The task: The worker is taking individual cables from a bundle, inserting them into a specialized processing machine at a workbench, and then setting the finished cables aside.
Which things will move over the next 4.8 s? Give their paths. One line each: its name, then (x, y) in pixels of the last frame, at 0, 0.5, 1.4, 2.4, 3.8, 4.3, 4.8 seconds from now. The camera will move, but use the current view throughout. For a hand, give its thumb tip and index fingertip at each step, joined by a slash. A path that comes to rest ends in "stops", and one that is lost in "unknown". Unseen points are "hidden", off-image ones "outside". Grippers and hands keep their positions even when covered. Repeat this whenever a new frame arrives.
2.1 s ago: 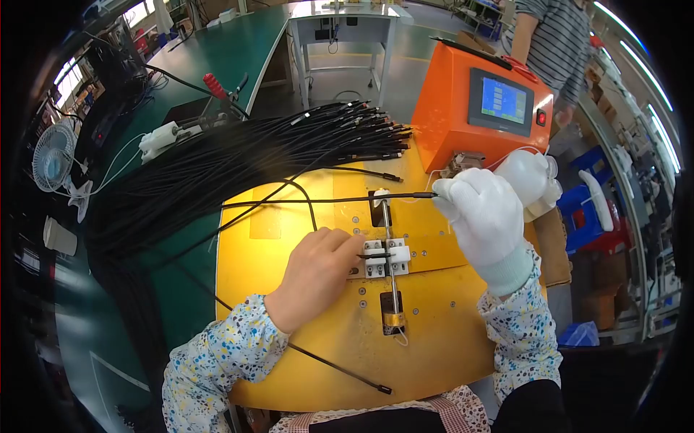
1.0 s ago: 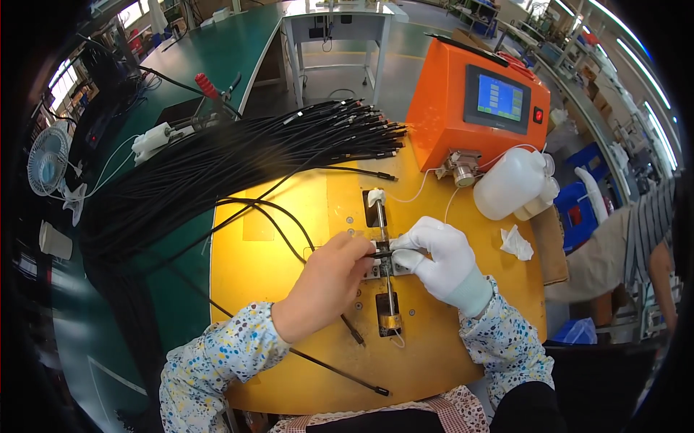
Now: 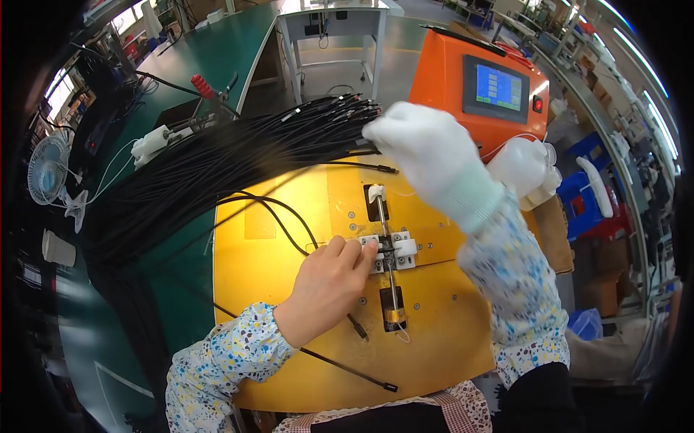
black cable with connector: (269, 199) (268, 197) (249, 233) stops
black cable with connector: (260, 192) (278, 247) (244, 258) (247, 244) (233, 305) stops
black cable with connector: (269, 188) (269, 188) (316, 163) (292, 200) (250, 248) stops
black cable with connector: hidden hidden hidden hidden hidden (280, 153) (295, 166)
left hand: (353, 274)/(368, 244) (351, 258)/(360, 242) (356, 268)/(373, 245) (343, 260)/(355, 248) (357, 268)/(372, 246) (354, 268)/(369, 245) (336, 262)/(353, 243)
right hand: (384, 144)/(380, 137) (431, 209)/(428, 197) (399, 171)/(397, 172) (421, 194)/(420, 182) (392, 152)/(389, 151) (400, 133)/(398, 128) (426, 150)/(427, 142)

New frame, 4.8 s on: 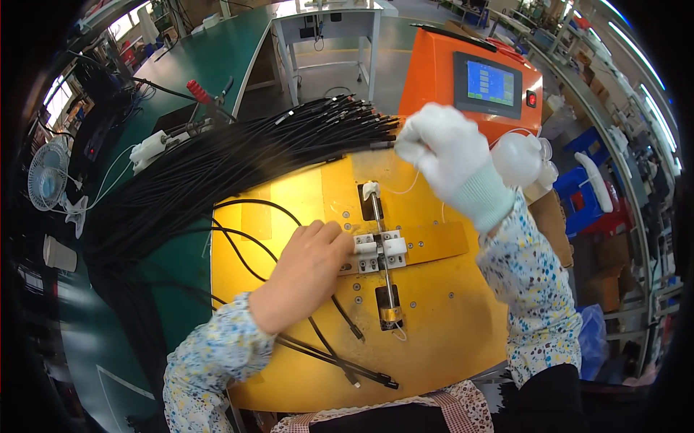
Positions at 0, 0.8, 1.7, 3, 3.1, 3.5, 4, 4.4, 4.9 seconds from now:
black cable with connector: (237, 252) (253, 250) (253, 250) (253, 250) (253, 250) (253, 250) (253, 250) hidden hidden
black cable with connector: (282, 170) (261, 219) (268, 211) (245, 227) (245, 227) (245, 227) (245, 227) (245, 227) hidden
black cable with connector: hidden (269, 179) (261, 222) (235, 272) (237, 272) (237, 271) (235, 270) (220, 293) (220, 293)
black cable with connector: hidden hidden hidden hidden hidden hidden (271, 171) (274, 182) (256, 225)
left hand: (326, 263)/(343, 243) (348, 269)/(365, 247) (346, 268)/(361, 244) (346, 272)/(360, 243) (346, 272)/(358, 242) (350, 270)/(361, 242) (338, 259)/(349, 235) (341, 293)/(356, 274) (368, 266)/(367, 256)
right hand: (411, 149)/(412, 141) (394, 222)/(396, 212) (394, 200)/(390, 189) (396, 241)/(398, 234) (393, 182)/(394, 183) (380, 146)/(378, 145) (374, 152)/(368, 134) (368, 174)/(354, 152) (398, 258)/(396, 246)

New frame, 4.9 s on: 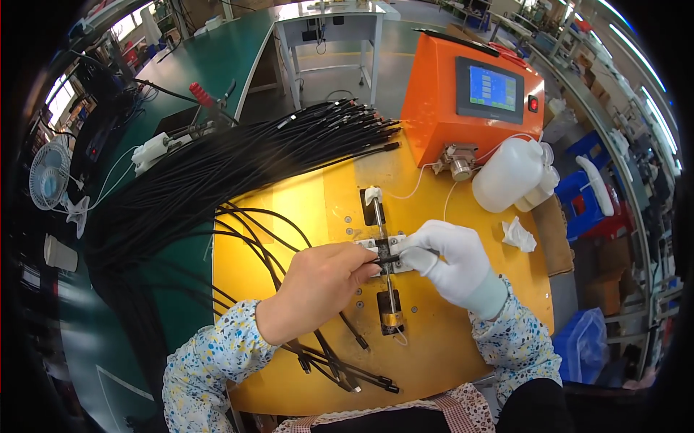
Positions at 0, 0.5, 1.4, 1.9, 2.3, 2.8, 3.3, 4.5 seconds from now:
black cable with connector: (293, 174) (293, 174) (295, 174) (290, 188) (272, 215) (264, 225) (265, 230) hidden
left hand: (373, 270)/(371, 260) (365, 268)/(374, 249) (353, 276)/(370, 245) (340, 263)/(347, 246) (327, 312)/(341, 264) (354, 266)/(361, 254) (349, 273)/(360, 247) (372, 274)/(376, 278)
right hand: (403, 262)/(401, 251) (392, 258)/(396, 254) (386, 140)/(386, 139) (428, 171)/(419, 156) (366, 268)/(367, 257) (391, 260)/(391, 255) (375, 160)/(374, 159) (404, 259)/(402, 267)

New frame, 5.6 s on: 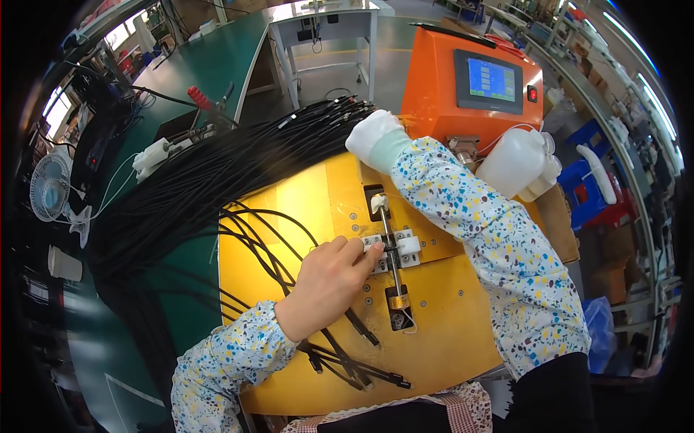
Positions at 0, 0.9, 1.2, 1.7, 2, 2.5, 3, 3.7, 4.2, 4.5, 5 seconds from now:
black cable with connector: hidden (291, 178) (269, 228) (270, 224) (269, 219) (268, 222) (264, 224) hidden hidden hidden hidden
black cable with connector: hidden hidden hidden hidden hidden hidden (276, 170) (276, 223) stops
left hand: (355, 271)/(378, 248) (348, 267)/(353, 259) (377, 284)/(375, 263) (378, 272)/(376, 267) (352, 272)/(375, 245) (358, 272)/(373, 246) (353, 267)/(369, 240) (369, 266)/(367, 261) (361, 259)/(372, 247) (353, 273)/(371, 243) (356, 273)/(373, 242)
right hand: (371, 147)/(372, 146) (421, 172)/(425, 162) (397, 271)/(398, 267) (400, 247)/(406, 256) (402, 246)/(403, 239) (363, 140)/(363, 139) (383, 142)/(373, 136) (398, 254)/(397, 254) (395, 247)/(398, 247) (390, 186)/(397, 182) (363, 129)/(361, 126)

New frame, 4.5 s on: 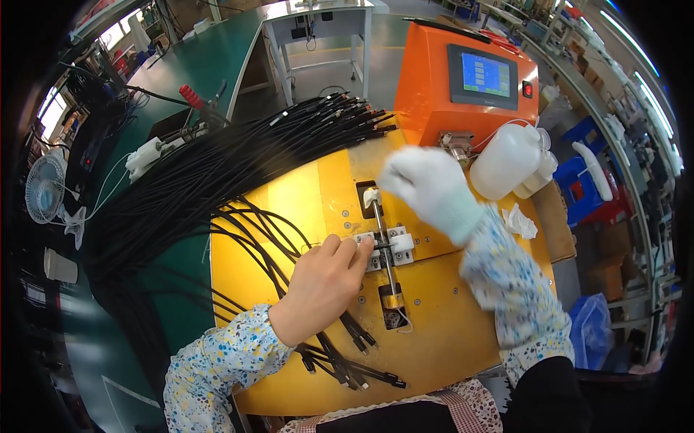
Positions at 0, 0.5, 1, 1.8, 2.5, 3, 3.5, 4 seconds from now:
black cable with connector: hidden (269, 155) (283, 173) (262, 208) (264, 208) (263, 205) (267, 243) hidden
black cable with connector: hidden hidden hidden hidden (260, 152) (290, 174) (291, 191) (286, 211)
left hand: (348, 271)/(367, 241) (352, 272)/(369, 240) (344, 255)/(349, 242) (346, 270)/(370, 248) (350, 268)/(370, 245) (344, 255)/(349, 247) (323, 358)/(342, 357) (371, 263)/(367, 258)
right hand: (386, 182)/(394, 179) (359, 125)/(357, 122) (396, 154)/(398, 143) (402, 226)/(404, 220) (353, 109)/(348, 105) (436, 168)/(434, 155) (425, 228)/(426, 224) (404, 251)/(405, 248)

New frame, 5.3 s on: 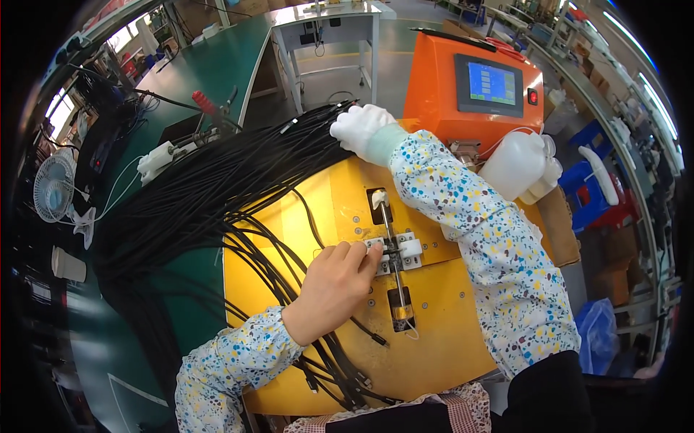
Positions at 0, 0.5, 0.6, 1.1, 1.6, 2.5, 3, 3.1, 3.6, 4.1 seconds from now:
black cable with connector: (271, 168) (295, 190) (296, 194) (294, 201) (287, 205) (274, 237) stops
black cable with connector: hidden hidden hidden hidden hidden hidden (279, 164) (271, 163) (297, 183) (272, 225)
left hand: (360, 275)/(373, 248) (354, 259)/(369, 234) (355, 259)/(367, 242) (373, 267)/(377, 253) (367, 243)/(367, 235) (358, 275)/(375, 246) (367, 274)/(386, 247) (363, 274)/(382, 248) (354, 262)/(359, 254) (379, 273)/(383, 260)
right hand: (350, 146)/(345, 136) (392, 152)/(385, 143) (400, 156)/(398, 150) (403, 259)/(408, 254) (418, 271)/(417, 259) (396, 194)/(401, 187) (365, 137)/(365, 134) (356, 122)/(354, 120) (426, 167)/(427, 158) (404, 264)/(402, 256)

